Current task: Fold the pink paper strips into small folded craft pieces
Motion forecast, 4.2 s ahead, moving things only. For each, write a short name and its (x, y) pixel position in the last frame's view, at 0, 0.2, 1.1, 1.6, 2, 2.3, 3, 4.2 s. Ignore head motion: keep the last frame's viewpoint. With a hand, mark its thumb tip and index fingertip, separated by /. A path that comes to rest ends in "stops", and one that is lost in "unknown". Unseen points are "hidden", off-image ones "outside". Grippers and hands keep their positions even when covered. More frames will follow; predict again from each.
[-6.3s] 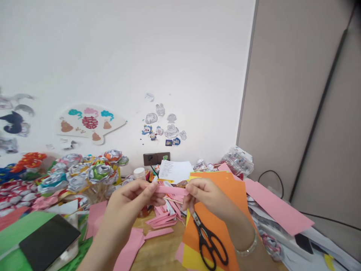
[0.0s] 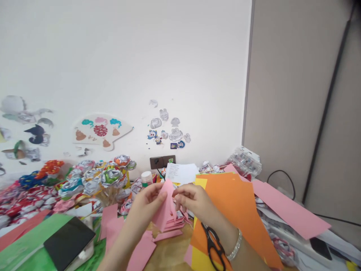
wide pink paper strip: (165, 205) (170, 207) (164, 226) (175, 202) (175, 208) (175, 214) (177, 213) (179, 219)
left hand: (169, 192)/(171, 187) (174, 194)/(178, 188) (175, 201)/(178, 200) (181, 203)/(178, 215) (178, 202)/(173, 220) (179, 201)/(175, 220) (179, 200)/(173, 219) (189, 209)/(184, 218)
right hand: (175, 197)/(171, 202) (175, 199)/(177, 197) (176, 220)/(179, 221) (178, 199)/(177, 190) (178, 197)/(178, 202) (180, 196)/(182, 201) (179, 192)/(180, 201) (185, 192)/(187, 199)

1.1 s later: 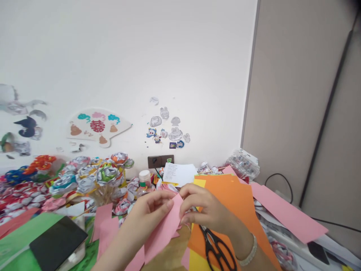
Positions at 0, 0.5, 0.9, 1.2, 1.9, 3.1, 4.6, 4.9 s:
wide pink paper strip: (165, 228) (177, 202) (176, 208) (177, 215) (178, 214) (182, 220) (184, 211) (179, 219)
left hand: (176, 202)/(180, 201) (182, 204)/(179, 217) (180, 203)/(174, 222) (181, 202)/(176, 221) (181, 201)/(175, 220) (192, 211)/(186, 220) (187, 215)/(179, 224) (191, 221)/(184, 234)
right hand: (179, 221)/(181, 223) (179, 199)/(179, 190) (180, 198)/(179, 203) (181, 196)/(184, 202) (181, 192)/(182, 202) (187, 193)/(189, 200) (191, 186)/(192, 190) (184, 194)/(187, 198)

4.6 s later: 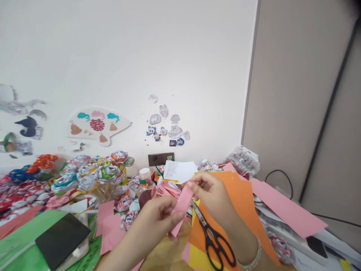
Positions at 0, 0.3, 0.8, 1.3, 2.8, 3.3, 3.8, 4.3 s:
wide pink paper strip: (182, 209) (177, 216) (175, 217) (173, 193) (180, 209) (175, 197) (178, 207) (172, 210)
left hand: (186, 211)/(178, 220) (190, 218)/(183, 230) (189, 212)/(179, 229) (165, 202)/(171, 204) (180, 200)/(182, 194) (173, 193)/(178, 187) (174, 192)/(177, 188) (173, 192)/(177, 192)
right hand: (190, 183)/(191, 187) (183, 191)/(185, 195) (179, 195)/(181, 199) (192, 183)/(193, 184) (183, 194)/(183, 206) (170, 206)/(171, 201) (176, 195)/(169, 196) (183, 185)/(177, 204)

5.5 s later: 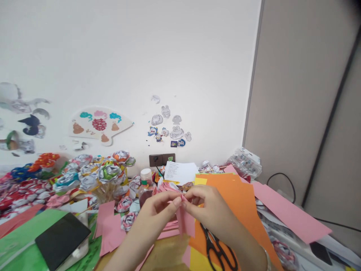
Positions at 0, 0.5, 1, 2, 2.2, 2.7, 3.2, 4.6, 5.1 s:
wide pink paper strip: (186, 216) (179, 221) (177, 216) (181, 235) (181, 233) (184, 227) (188, 225) stops
left hand: (183, 198)/(188, 199) (182, 196)/(184, 198) (179, 200)/(182, 197) (185, 204)/(174, 221) (186, 202)/(176, 219) (185, 198)/(181, 213) (186, 197)/(180, 211) (183, 197)/(173, 213) (184, 195)/(181, 208)
right hand: (182, 201)/(182, 210) (182, 200)/(179, 206) (179, 200)/(176, 203) (182, 205)/(181, 209) (185, 203)/(182, 207) (185, 195)/(183, 204) (183, 193)/(181, 200) (184, 194)/(181, 200) (183, 196)/(177, 197)

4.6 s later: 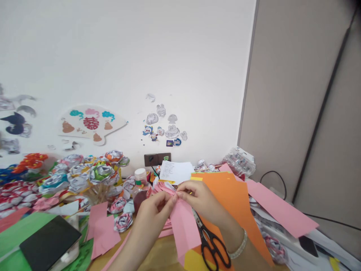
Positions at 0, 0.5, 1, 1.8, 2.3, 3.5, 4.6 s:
wide pink paper strip: (184, 225) (182, 224) (176, 226) (175, 226) (175, 211) (170, 204) (171, 209)
left hand: (177, 197)/(167, 213) (178, 194)/(175, 208) (178, 197)/(173, 211) (175, 197)/(172, 209) (169, 191)/(162, 202) (170, 193)/(167, 206) (169, 190)/(173, 207)
right hand: (178, 194)/(175, 200) (177, 196)/(171, 196) (178, 193)/(174, 200) (177, 198)/(168, 187) (177, 201)/(169, 185) (176, 191)/(171, 193) (176, 194)/(176, 193)

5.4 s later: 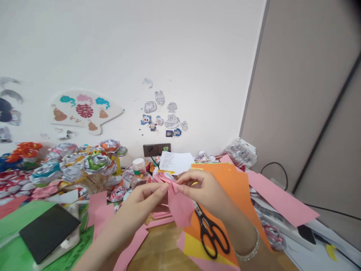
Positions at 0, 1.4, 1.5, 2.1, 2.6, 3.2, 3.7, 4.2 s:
wide pink paper strip: (180, 204) (184, 200) (184, 200) (178, 202) (178, 208) (177, 214) (179, 217) (174, 219)
left hand: (173, 189)/(180, 192) (175, 182)/(182, 188) (175, 183)/(183, 186) (176, 185)/(180, 189) (180, 190)/(179, 202) (178, 190)/(178, 204) (178, 191)/(174, 202) (172, 188)/(169, 201)
right hand: (176, 186)/(174, 186) (179, 181)/(179, 181) (179, 181)/(179, 182) (176, 185)/(174, 185) (177, 188)/(176, 189) (177, 186)/(176, 193) (178, 188)/(171, 193) (176, 190)/(167, 187)

